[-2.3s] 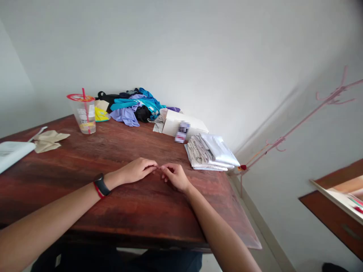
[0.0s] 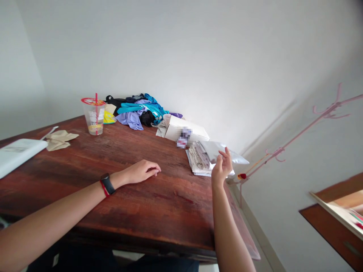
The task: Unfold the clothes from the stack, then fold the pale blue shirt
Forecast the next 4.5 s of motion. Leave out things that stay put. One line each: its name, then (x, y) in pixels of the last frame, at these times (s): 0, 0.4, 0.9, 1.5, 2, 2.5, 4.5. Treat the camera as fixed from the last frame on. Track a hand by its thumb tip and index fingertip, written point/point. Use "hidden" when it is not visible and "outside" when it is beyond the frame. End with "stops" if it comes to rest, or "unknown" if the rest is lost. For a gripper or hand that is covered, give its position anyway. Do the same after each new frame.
pale blue collared shirt: (221, 151) (200, 152) (163, 164) (158, 161) (145, 145) (166, 192) (147, 191)
left hand: (158, 171)/(161, 173) (163, 166)/(166, 173) (157, 154)/(164, 163) (151, 150)/(153, 146) (138, 159)/(139, 153) (133, 210)/(143, 223) (142, 141)/(143, 140)
right hand: (220, 157)/(218, 152) (223, 159)/(214, 155) (177, 171)/(173, 181) (198, 159)/(184, 153) (168, 168)/(155, 175) (177, 170)/(173, 163) (163, 174)/(157, 172)

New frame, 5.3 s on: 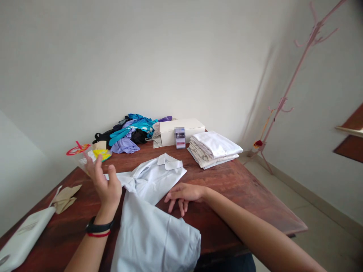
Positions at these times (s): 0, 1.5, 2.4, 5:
pale blue collared shirt: (150, 215) (150, 215) (150, 215) (143, 226)
left hand: (114, 165)/(103, 153) (157, 185)/(164, 182) (156, 185)/(164, 182) (134, 221)/(142, 207)
right hand: (166, 196)/(165, 204) (167, 218)/(178, 216) (169, 217)/(165, 213) (179, 172)/(180, 173)

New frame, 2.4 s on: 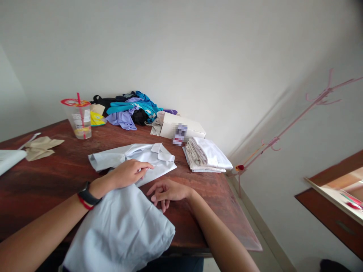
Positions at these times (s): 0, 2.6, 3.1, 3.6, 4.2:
pale blue collared shirt: (128, 210) (127, 202) (134, 205) (132, 205) (133, 213)
left hand: (147, 168)/(154, 169) (116, 195)/(127, 184) unknown
right hand: (151, 202)/(146, 197) (171, 165)/(171, 166) (177, 161)/(177, 163) (177, 162)/(177, 157) (142, 196)/(140, 182)

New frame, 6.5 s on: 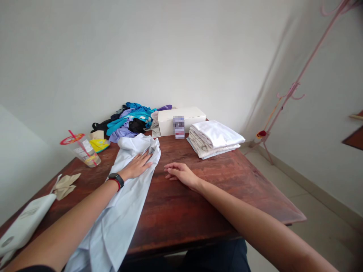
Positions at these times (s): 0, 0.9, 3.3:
pale blue collared shirt: (122, 196) (122, 184) (127, 160)
left hand: (152, 164)/(152, 155) (150, 149)/(147, 148) (147, 150)/(144, 147)

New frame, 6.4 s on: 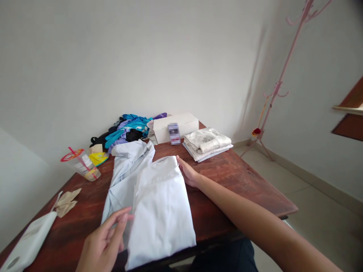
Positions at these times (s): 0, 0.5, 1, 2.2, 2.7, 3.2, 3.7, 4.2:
folded white shirt: (162, 210) (161, 208) (158, 213) (156, 215) (151, 200) (153, 185) (153, 204) (150, 206)
left hand: (126, 221)/(130, 212) (143, 178)/(141, 179) (147, 172)/(147, 174) (142, 171)/(150, 165) (143, 167)/(147, 167) stops
right hand: (175, 157)/(165, 165) (175, 156)/(165, 164) (177, 158)/(165, 167) (175, 159)/(165, 170) (169, 169)/(168, 172) (173, 169)/(176, 175) (167, 172)/(170, 177) (164, 172)/(164, 174)

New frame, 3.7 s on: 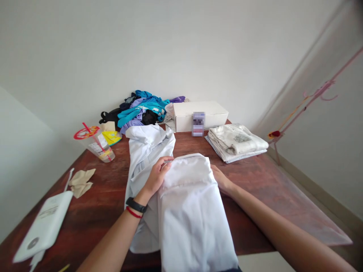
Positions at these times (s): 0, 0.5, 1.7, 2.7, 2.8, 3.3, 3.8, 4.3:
folded white shirt: (194, 212) (193, 213) (194, 209) (191, 200) (190, 199) (190, 214) (188, 216) (186, 212)
left hand: (171, 163)/(174, 160) (169, 160)/(175, 161) (158, 155)/(173, 160) (172, 161)/(174, 161) (173, 161)/(174, 161) (173, 163)/(172, 160) (170, 162)/(170, 160) (167, 161)/(167, 156)
right hand: (199, 170)/(199, 174) (197, 170)/(193, 171) (198, 167)/(195, 172) (197, 168)/(201, 176) stops

